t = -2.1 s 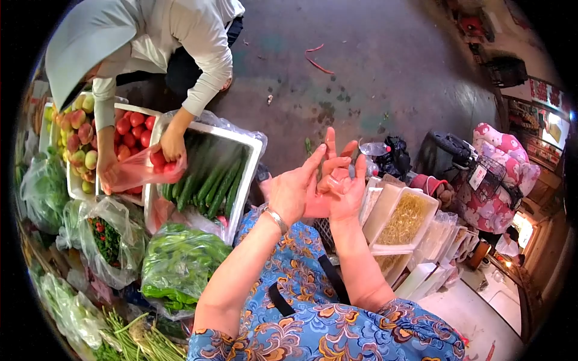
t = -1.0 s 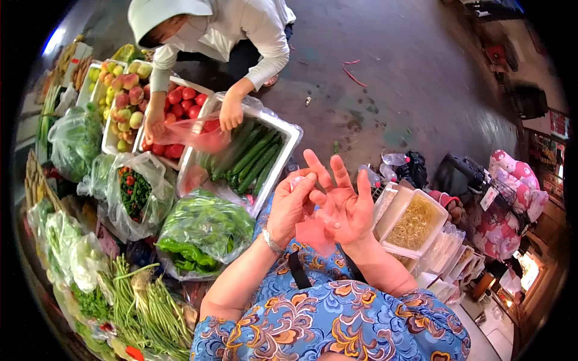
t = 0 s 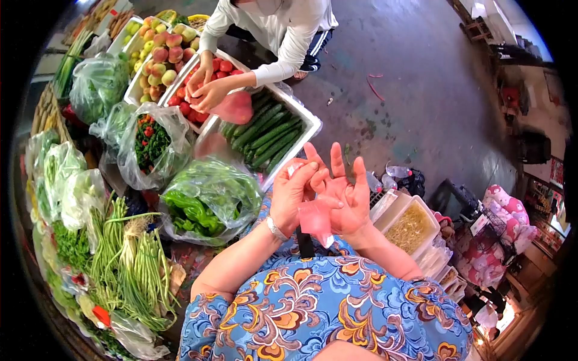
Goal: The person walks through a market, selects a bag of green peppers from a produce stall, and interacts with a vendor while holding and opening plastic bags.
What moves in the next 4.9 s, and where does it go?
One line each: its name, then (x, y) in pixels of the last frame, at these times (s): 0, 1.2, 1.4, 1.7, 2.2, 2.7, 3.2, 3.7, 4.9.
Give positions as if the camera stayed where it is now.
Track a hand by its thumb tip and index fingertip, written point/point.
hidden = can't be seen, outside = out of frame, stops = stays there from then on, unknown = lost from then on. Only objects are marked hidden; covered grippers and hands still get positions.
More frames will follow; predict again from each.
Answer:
small crumpled pink plastic bag: (314, 217) (329, 234) (322, 241) (319, 246) (326, 242) (308, 226) (267, 159) (284, 122) (284, 105)
left hand: (311, 161)/(311, 166) (350, 177)/(350, 178) (349, 183)/(351, 177) (350, 189)/(354, 178) (350, 190)/(354, 180) (318, 179)/(322, 165) (265, 116)/(265, 112) (279, 104)/(277, 96) (313, 99)/(316, 80)
right hand: (360, 158)/(336, 145) (380, 167)/(363, 147) (380, 166)/(364, 149) (382, 167)/(371, 152) (379, 167)/(363, 157) (356, 151)/(334, 147) (293, 108)/(277, 102) (309, 88)/(298, 81) (336, 86)/(327, 79)

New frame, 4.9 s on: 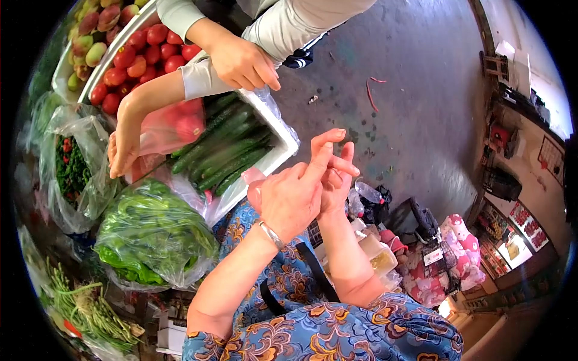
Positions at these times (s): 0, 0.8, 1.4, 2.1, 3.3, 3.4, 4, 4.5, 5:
small crumpled pink plastic bag: (256, 186) (258, 192) (258, 193) (275, 187) (265, 188) (264, 193) (275, 277) (274, 298) outside
left hand: (313, 179)/(332, 147) (309, 176)/(322, 146) (314, 175)/(329, 141) (334, 176)/(353, 143) (319, 170)/(332, 136) (312, 179)/(324, 147) (269, 265)/(272, 245) (261, 302)/(262, 283) outside
right hand: (356, 148)/(346, 134) (362, 153)/(352, 139) (360, 156)/(353, 143) (376, 162)/(376, 149) (376, 172)/(372, 159) (379, 172)/(375, 160) (432, 201)/(428, 217) (476, 277)/(452, 324) outside

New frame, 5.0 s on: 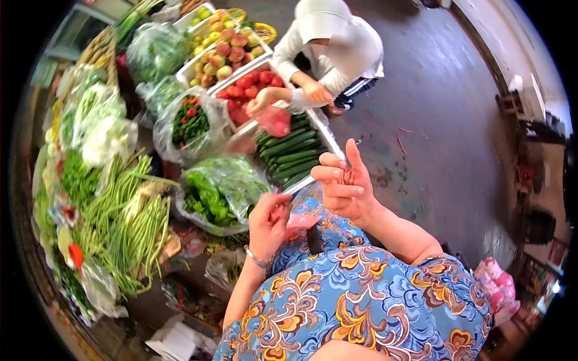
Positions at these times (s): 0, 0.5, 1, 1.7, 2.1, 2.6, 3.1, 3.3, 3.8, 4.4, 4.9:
small crumpled pink plastic bag: (298, 221) (283, 281) (326, 249) (336, 238) (338, 235) (339, 228) (346, 223) (346, 223) (345, 222) (341, 222) (337, 223)
left hand: (289, 208)/(288, 200) (280, 248)/(275, 232) (318, 210)/(317, 199) (326, 202)/(324, 192) (331, 200)/(328, 192) (336, 196)/(327, 187) (335, 188)/(331, 181) (336, 188)/(331, 181) (335, 189)/(332, 182) (332, 190)/(330, 183) (331, 193)/(330, 184)
right hand: (353, 141)/(348, 168) (302, 200)/(281, 221) (319, 179)/(288, 191) (319, 172)/(291, 185) (320, 171)/(293, 186) (330, 157)/(297, 177) (335, 156)/(305, 172) stops

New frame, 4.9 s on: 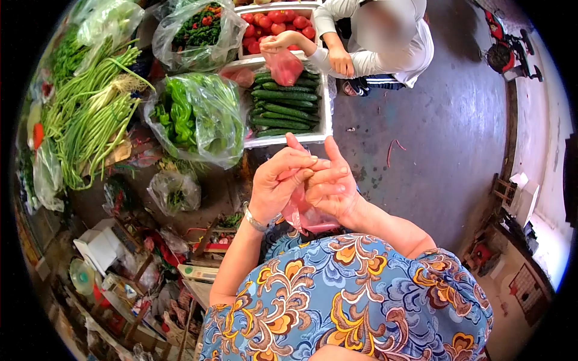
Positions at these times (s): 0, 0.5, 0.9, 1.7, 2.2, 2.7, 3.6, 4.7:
small crumpled pink plastic bag: (300, 209) (303, 211) (306, 212) (246, 142) (247, 146) (236, 158) (182, 215) (127, 277)
left hand: (308, 173)/(313, 163) (307, 169)/(308, 154) (307, 163)/(302, 149) (273, 124)/(258, 118) (263, 132)/(260, 113) (258, 141)/(247, 130) (186, 201)/(177, 203) (123, 270)/(118, 272)
right hand: (332, 137)/(292, 136) (336, 133)/(294, 131) (334, 132)/(291, 131) (314, 90)/(260, 80) (311, 96)/(256, 85) (294, 103)/(248, 95) (200, 162)/(171, 171) (120, 248)/(115, 257)

